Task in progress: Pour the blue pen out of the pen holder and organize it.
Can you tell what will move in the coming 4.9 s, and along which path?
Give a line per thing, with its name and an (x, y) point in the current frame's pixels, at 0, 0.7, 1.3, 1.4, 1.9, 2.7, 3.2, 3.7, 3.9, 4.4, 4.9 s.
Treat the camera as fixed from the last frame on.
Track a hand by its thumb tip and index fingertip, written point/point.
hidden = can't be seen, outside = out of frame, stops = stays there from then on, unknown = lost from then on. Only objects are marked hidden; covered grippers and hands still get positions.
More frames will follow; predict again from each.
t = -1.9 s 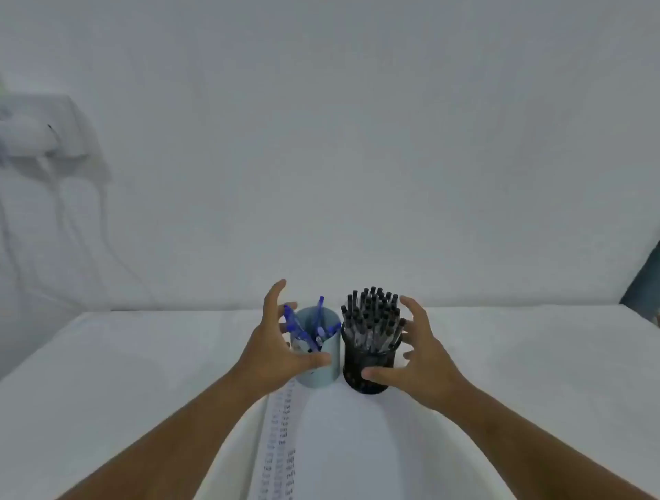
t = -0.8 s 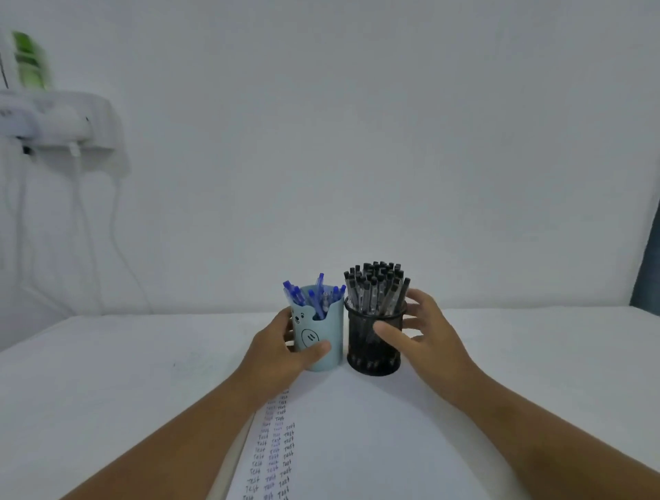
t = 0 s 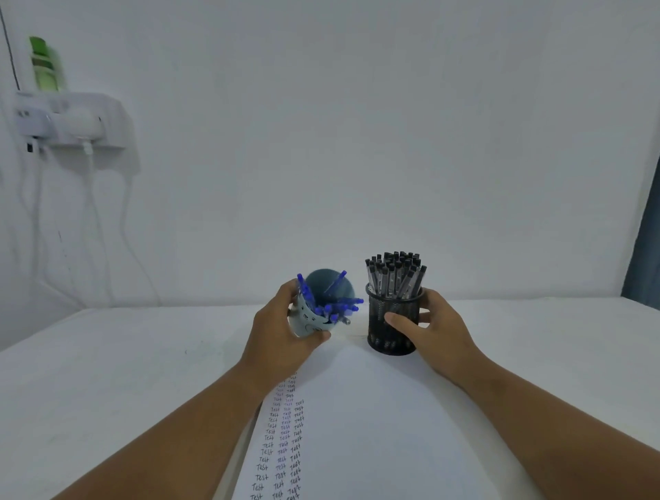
light blue bear pen holder: (321, 304) (309, 315) (306, 317) (306, 316) (293, 314) (279, 318) (277, 316) (315, 313) (341, 312) (260, 312) (154, 354)
black mesh holder with black pens: (394, 307) (404, 307) (404, 305) (404, 305) (407, 305) (425, 304) stops
bunch of blue pens: (328, 299) (308, 285) (302, 284) (301, 283) (294, 281) (273, 285) (272, 283) (312, 279) (347, 281) (288, 323) (180, 376)
left hand: (328, 334)/(315, 287) (318, 327)/(299, 294) (302, 333)/(283, 298) (305, 332)/(284, 296) (300, 327)/(282, 296) (300, 360)/(261, 289) (282, 333)/(262, 300) (317, 332)/(302, 296) (338, 331)/(326, 287) (243, 343)/(252, 285) (132, 381)/(159, 316)
right hand: (389, 314)/(403, 293) (398, 313)/(415, 292) (436, 216)/(467, 179) (414, 246)/(449, 199) (399, 317)/(434, 275) (421, 314)/(452, 279) (363, 377)/(361, 345) (357, 384)/(359, 360) (362, 368)/(369, 333) (274, 306)/(294, 278) (199, 377)/(195, 371)

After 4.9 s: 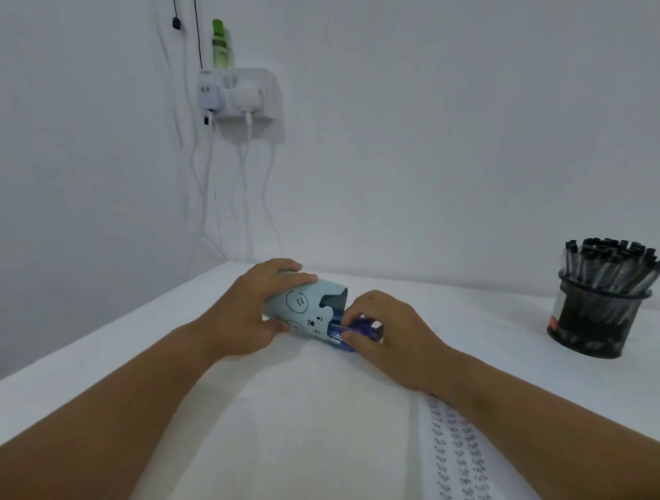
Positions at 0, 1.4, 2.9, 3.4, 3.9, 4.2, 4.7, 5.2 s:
light blue bear pen holder: (307, 307) (247, 283) (502, 295) stops
bunch of blue pens: (356, 330) (303, 334) (456, 345) (456, 345) (347, 350) (330, 345) (338, 350) (350, 344)
blue ballpoint pen: hidden hidden hidden hidden hidden hidden (336, 335) (451, 233)
left hand: (286, 327)/(313, 274) (234, 311)/(248, 257) (513, 314)/(481, 280) (440, 292)/(437, 275) (321, 346)/(329, 328) (322, 358)/(328, 343) (330, 337)/(332, 334) (337, 376)/(337, 347)
right hand: (346, 336)/(343, 329) (327, 347)/(318, 324) (532, 373)/(527, 363) (540, 375)/(535, 364) (379, 368)/(375, 354) (352, 370)/(360, 356) (370, 340)/(374, 340) (502, 212)/(494, 212)

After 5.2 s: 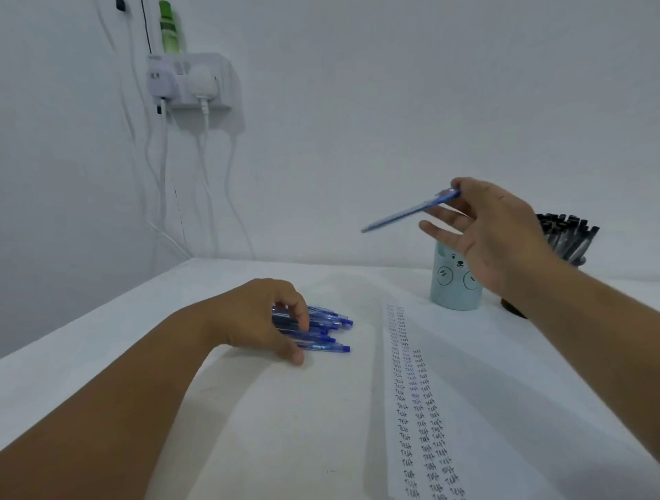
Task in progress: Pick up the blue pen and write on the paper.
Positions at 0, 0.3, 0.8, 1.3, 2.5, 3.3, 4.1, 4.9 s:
blue ballpoint pen: (410, 211) (456, 294) (471, 295) (451, 272) (444, 296) stops
left hand: (307, 358)/(306, 330) (299, 337)/(310, 328) (404, 350)/(402, 327) (394, 359)/(396, 324) (396, 360)/(395, 333) stops
right hand: (457, 189)/(449, 189) (483, 242)/(471, 243) (498, 230)/(480, 251) (425, 272)/(435, 276) (408, 325)/(429, 331) (410, 325)/(431, 329) (410, 326)/(435, 330) (411, 325)/(438, 328)

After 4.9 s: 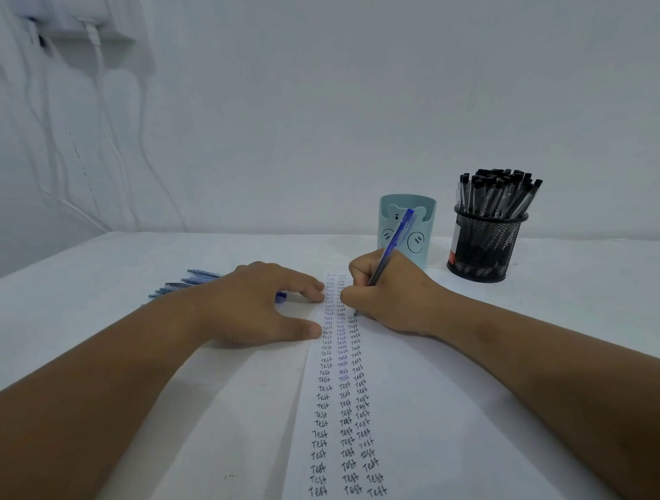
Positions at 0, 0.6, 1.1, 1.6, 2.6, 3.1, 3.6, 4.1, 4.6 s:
blue ballpoint pen: (385, 261) (378, 225) (363, 250) (466, 283) (549, 300) stops
blue ballpoint pen: hidden hidden hidden hidden hidden (239, 298) (196, 231) (242, 251) (319, 249)
left hand: (321, 333)/(331, 299) (321, 333)/(327, 300) (324, 333)/(328, 302) (362, 332)/(359, 306) (286, 291)/(298, 288) (255, 321)/(257, 313) (195, 166)/(211, 170) (196, 224)/(194, 207) (265, 220)/(291, 211)
right hand: (348, 294)/(375, 295) (355, 225)/(371, 241) (357, 250)/(361, 266) (456, 280)/(450, 281) (376, 303)/(368, 291) (339, 315)/(341, 316) (340, 314)/(341, 314) (341, 306)/(338, 303) (343, 267)/(349, 277)

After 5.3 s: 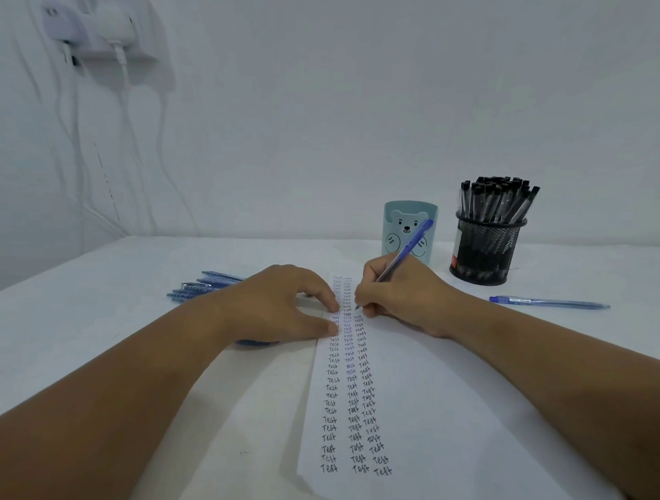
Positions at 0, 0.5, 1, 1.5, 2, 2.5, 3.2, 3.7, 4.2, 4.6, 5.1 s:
blue ballpoint pen: (395, 264) (393, 267) (394, 269) (395, 269) (395, 267) (395, 268) (387, 240) (382, 266) (509, 299) (562, 313) (561, 310)
left hand: (337, 328)/(341, 310) (338, 328)/(341, 310) (337, 328)/(343, 309) (337, 328)/(341, 309) (336, 328)/(341, 311) (336, 328)/(341, 310) (336, 329)/(339, 311) (336, 327)/(339, 312) (392, 328)/(389, 313) (393, 334)/(390, 327) (305, 299)/(322, 295)
right hand: (354, 298)/(364, 300) (353, 298)/(366, 306) (355, 298)/(368, 305) (354, 299)/(370, 306) (356, 298)/(371, 304) (356, 297)/(370, 304) (364, 252)/(369, 242) (370, 262)/(379, 282) (491, 300)/(480, 297) (541, 308)/(524, 306) (393, 307)/(387, 303)

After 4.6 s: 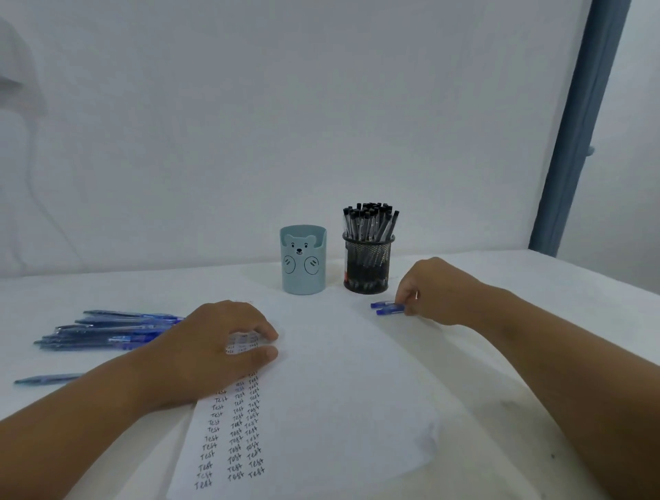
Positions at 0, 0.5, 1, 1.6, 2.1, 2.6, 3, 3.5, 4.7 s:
blue ballpoint pen: (70, 378) (70, 378) (90, 375) (128, 276) (175, 276) (229, 271) (291, 276) (277, 284) (278, 284)
left hand: (277, 347)/(278, 341) (196, 327)/(212, 321) (142, 384)/(148, 371) (89, 221)/(103, 257) (125, 248)/(139, 264) (175, 244)/(208, 249) (232, 346)/(235, 333) stops
right hand: (408, 308)/(396, 308) (283, 323)/(279, 320) (239, 335)/(252, 334) (266, 317)/(251, 325) (233, 299)/(233, 286) (248, 289)/(256, 295) (257, 309)/(260, 309) (249, 319)/(256, 326) (251, 317)/(261, 324)

